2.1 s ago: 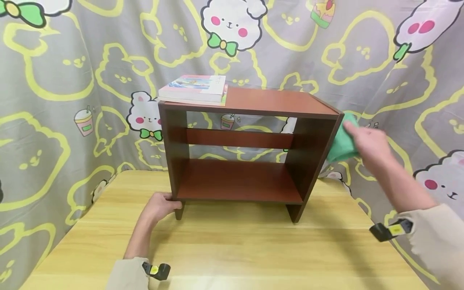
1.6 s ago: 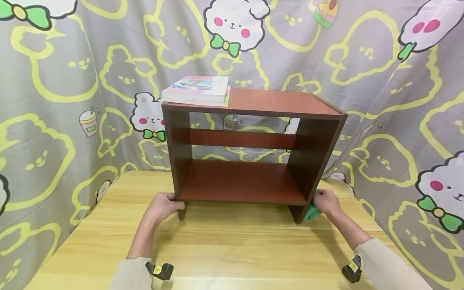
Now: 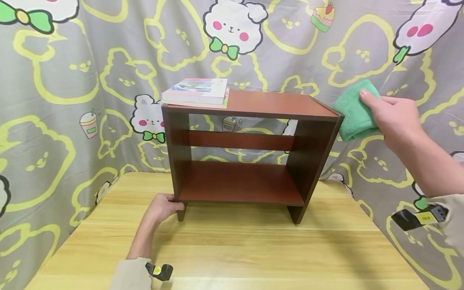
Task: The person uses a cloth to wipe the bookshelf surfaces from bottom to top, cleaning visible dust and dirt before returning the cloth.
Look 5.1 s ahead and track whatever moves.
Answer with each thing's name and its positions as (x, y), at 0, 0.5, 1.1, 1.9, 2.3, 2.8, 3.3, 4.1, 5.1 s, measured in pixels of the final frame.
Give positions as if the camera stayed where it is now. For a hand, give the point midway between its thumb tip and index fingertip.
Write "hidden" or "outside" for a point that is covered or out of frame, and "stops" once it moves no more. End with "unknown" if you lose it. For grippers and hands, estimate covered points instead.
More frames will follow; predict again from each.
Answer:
green cloth: (357, 110) (343, 180) (281, 233) (220, 233) (221, 240) (227, 243) stops
right hand: (361, 96) (337, 172) (277, 230) (216, 239) (210, 250) (229, 214) (287, 180) (312, 182) (255, 196)

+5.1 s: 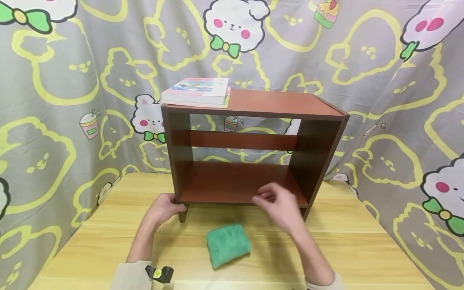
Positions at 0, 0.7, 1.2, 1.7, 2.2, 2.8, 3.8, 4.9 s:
green cloth: (228, 245) (228, 245) (228, 245) (228, 245) (236, 235) (191, 231) (176, 225) (155, 114)
left hand: (184, 208) (184, 207) (180, 213) (229, 233) (234, 239) (189, 237) (173, 227) (146, 117)
right hand: (258, 197) (305, 191) (305, 197) stops

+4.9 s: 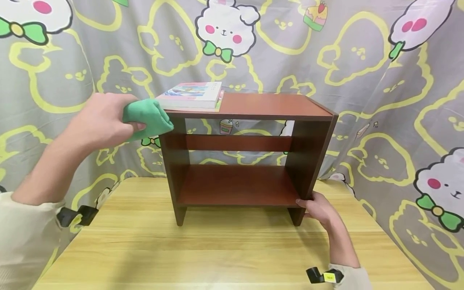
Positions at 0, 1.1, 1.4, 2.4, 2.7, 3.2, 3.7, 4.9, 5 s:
green cloth: (147, 118) (172, 228) (175, 226) (146, 117) (151, 148) (178, 222) (179, 230) (170, 198) (168, 187)
left hand: (138, 122) (168, 232) (167, 228) (138, 120) (147, 152) (172, 229) (173, 235) (163, 200) (160, 188)

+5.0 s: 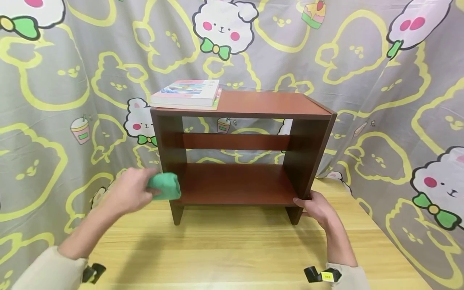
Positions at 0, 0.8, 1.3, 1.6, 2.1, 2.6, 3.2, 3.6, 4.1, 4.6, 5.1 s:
green cloth: (165, 187) (145, 127) (163, 199) (169, 223) (173, 227) (165, 197) (143, 121) (142, 116) (253, 129) (339, 128) (297, 128)
left hand: (156, 188) (136, 132) (159, 201) (165, 228) (169, 231) (157, 198) (136, 123) (133, 115) (234, 125) (362, 127) (316, 133)

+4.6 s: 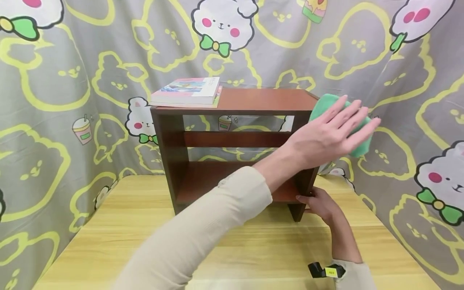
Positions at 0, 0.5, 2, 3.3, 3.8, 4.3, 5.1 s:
green cloth: (341, 125) (298, 125) (257, 118) (271, 120) (201, 120) (172, 126) (291, 122)
thick pink and white book: (187, 90) (187, 90) (187, 90) (187, 90) (181, 90) stops
left hand: (364, 123) (318, 130) (272, 118) (287, 123) (210, 122) (175, 130) (306, 124)

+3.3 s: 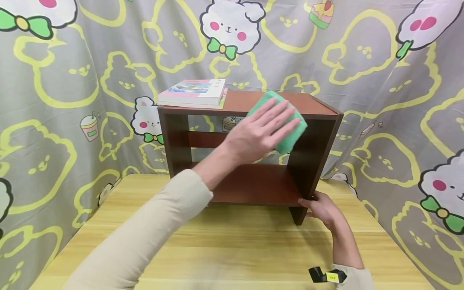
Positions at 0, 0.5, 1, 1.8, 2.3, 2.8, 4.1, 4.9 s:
green cloth: (277, 122) (208, 120) (180, 125) (296, 125) (333, 124) (242, 119) (163, 135) (223, 210)
left hand: (293, 126) (217, 122) (183, 129) (311, 127) (352, 124) (255, 122) (162, 136) (226, 211)

